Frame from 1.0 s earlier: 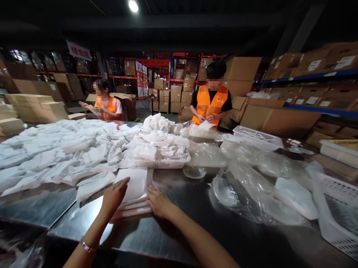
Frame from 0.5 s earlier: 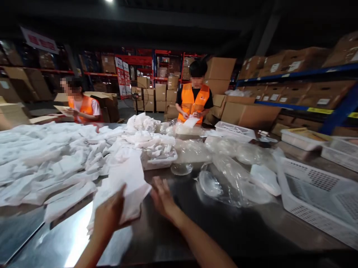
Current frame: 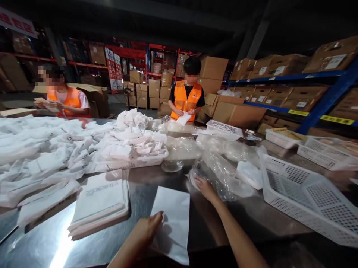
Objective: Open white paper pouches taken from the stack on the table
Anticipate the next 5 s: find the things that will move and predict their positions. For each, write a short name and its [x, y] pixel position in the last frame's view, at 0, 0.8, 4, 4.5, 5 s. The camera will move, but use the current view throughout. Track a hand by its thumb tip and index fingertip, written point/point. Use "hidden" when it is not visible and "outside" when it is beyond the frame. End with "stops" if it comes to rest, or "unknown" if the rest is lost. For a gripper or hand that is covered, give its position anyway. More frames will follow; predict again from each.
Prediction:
white paper pouch: [171, 222] [160, 206] [161, 198] [160, 203] [162, 218]
left hand: [152, 229]/[164, 220] [152, 222]/[156, 223] unknown

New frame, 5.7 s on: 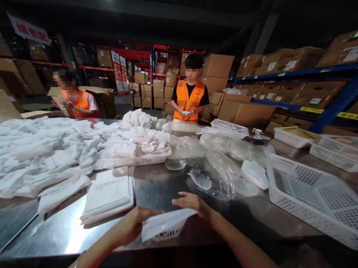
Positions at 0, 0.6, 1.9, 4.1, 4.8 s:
white paper pouch: [167, 225] [168, 209] [170, 214] hidden hidden
white paper pouch: [109, 191] [109, 191] [109, 191] [111, 188] [115, 181]
translucent round pad: [200, 179] [200, 179] [200, 179] [200, 170] [202, 179]
left hand: [151, 220]/[164, 214] [145, 226]/[169, 222] [153, 210]/[156, 217] [104, 203]/[107, 203] [103, 184]/[102, 180]
right hand: [183, 211]/[171, 203] [183, 212]/[173, 214] [185, 202]/[185, 214] [203, 176]/[200, 170] [227, 180]/[224, 177]

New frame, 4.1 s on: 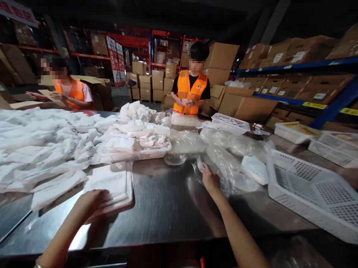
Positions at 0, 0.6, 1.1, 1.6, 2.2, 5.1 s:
white paper pouch: [109, 184] [112, 177] hidden hidden [167, 201] hidden
translucent round pad: [201, 166] [203, 176] [203, 176] [203, 176] [212, 179] hidden
left hand: [101, 199]/[104, 198] [99, 181]/[98, 176] unknown
right hand: [202, 172]/[200, 165] [227, 175]/[224, 172] [132, 199]/[127, 186] [160, 183]/[163, 168] [206, 187]/[202, 188] [267, 233]/[260, 228]

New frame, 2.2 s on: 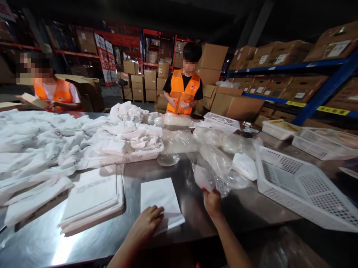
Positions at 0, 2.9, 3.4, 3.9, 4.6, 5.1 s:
white paper pouch: [161, 203] hidden [153, 212] [152, 236] [161, 209] [159, 203]
right hand: [199, 185]/[195, 187] [257, 226]/[250, 222] [213, 221]/[211, 210] [173, 216]/[158, 213] [174, 220]/[166, 220] [182, 206]/[176, 211]

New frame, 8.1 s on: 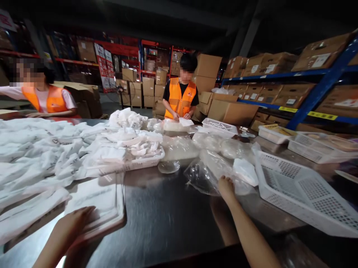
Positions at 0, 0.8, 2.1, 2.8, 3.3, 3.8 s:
white paper pouch: [95, 199] [150, 218] [164, 230] [157, 225] [154, 219] [152, 215]
white paper pouch: hidden [121, 197] hidden [91, 205] stops
left hand: [85, 219]/[92, 212] [130, 231]/[142, 219] unknown
right hand: [218, 180]/[220, 177] [222, 180]/[219, 180] [208, 185]/[204, 182] [225, 188]/[222, 187] [219, 177]/[219, 182] unknown

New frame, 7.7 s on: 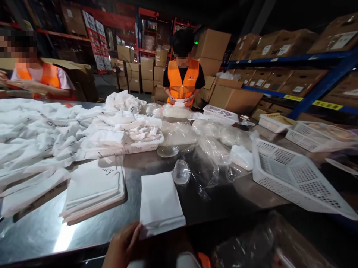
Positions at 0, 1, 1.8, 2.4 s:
white paper pouch: [161, 203] [159, 221] [163, 201] [161, 201]

